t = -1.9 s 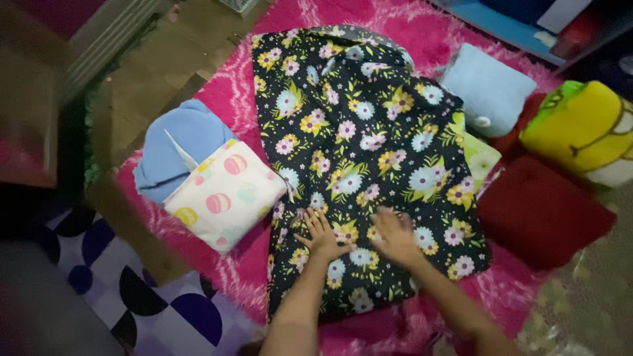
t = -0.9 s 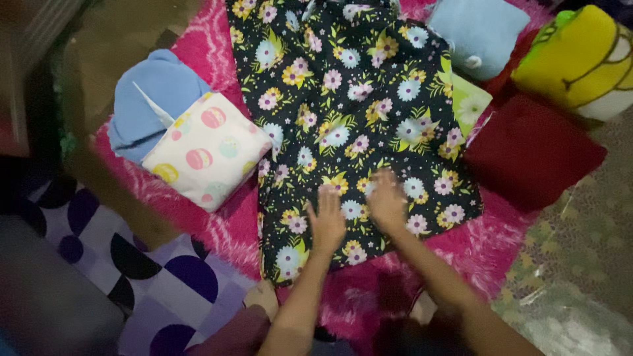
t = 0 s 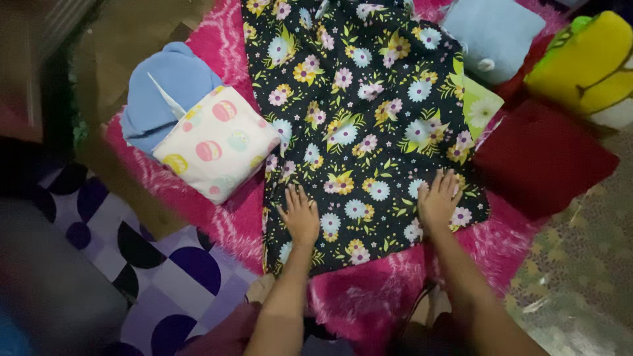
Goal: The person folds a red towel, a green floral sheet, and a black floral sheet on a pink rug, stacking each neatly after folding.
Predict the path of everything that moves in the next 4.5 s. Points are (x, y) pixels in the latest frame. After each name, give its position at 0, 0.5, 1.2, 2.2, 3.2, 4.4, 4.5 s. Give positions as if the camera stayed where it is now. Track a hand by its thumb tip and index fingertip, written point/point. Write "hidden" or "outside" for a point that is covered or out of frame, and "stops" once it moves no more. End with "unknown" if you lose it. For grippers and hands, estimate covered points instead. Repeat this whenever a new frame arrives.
black floral sheet: (358, 131) (359, 130) (358, 128) (363, 132) (365, 125) (361, 144) (362, 145)
left hand: (315, 203)/(300, 185) (315, 194)/(302, 174) (333, 196)/(325, 175) (369, 223)/(362, 200) (310, 214)/(292, 198) (284, 231)/(270, 222) (283, 232)/(267, 225)
right hand: (418, 184)/(437, 168) (403, 172)/(416, 151) (402, 175)/(422, 161) (392, 199)/(385, 187) (400, 180)/(400, 156) (354, 277)/(332, 251) (349, 276)/(328, 253)

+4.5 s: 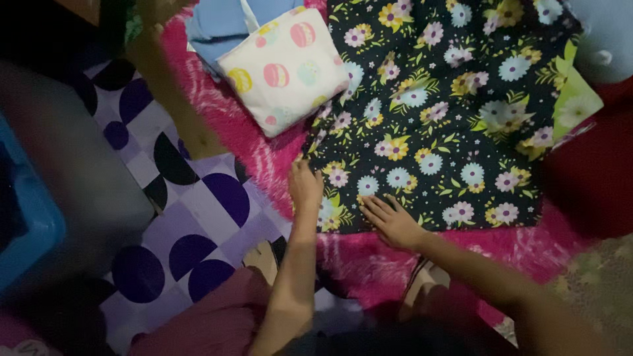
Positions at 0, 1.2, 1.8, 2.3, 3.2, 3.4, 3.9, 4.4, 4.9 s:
black floral sheet: (431, 102) (428, 103) (422, 101) (428, 100) (430, 95) (432, 93) (429, 92) (435, 94) (442, 90)
left hand: (318, 172)/(303, 161) (299, 199)/(285, 176) (307, 189)/(285, 164) (348, 180)/(337, 159) (407, 169)/(399, 145) (418, 184)/(419, 158) (409, 175)/(408, 151) (395, 183)/(384, 158) (337, 155)/(316, 137)
right hand: (376, 231)/(361, 203) (390, 216)/(380, 196) (404, 221)/(400, 212) (404, 203)/(406, 176) (474, 176)/(494, 158) (435, 204)/(433, 181) (436, 195)/(436, 172) (416, 195)/(421, 170) (519, 170)/(553, 160)

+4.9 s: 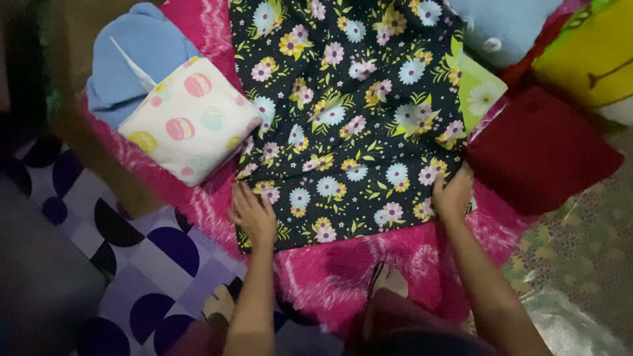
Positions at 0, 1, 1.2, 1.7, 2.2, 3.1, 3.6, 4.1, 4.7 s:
black floral sheet: (348, 114) (344, 121) (322, 128) (311, 135) (303, 135) (308, 133) (306, 112) (311, 96) (311, 92)
left hand: (265, 195)/(239, 183) (257, 230)/(242, 221) (261, 206)/(239, 198) (344, 183)/(331, 171) (306, 195)/(300, 193) (304, 215)/(301, 216) (322, 176)/(306, 145) (313, 153)/(310, 142) (316, 158)/(314, 144)
right hand: (441, 172)/(469, 157) (424, 206)/(435, 191) (357, 210)/(364, 194) (330, 242)/(329, 228) (329, 257)/(319, 233) (361, 250)/(357, 239) (354, 120)/(349, 135) (377, 24)/(371, 31) outside

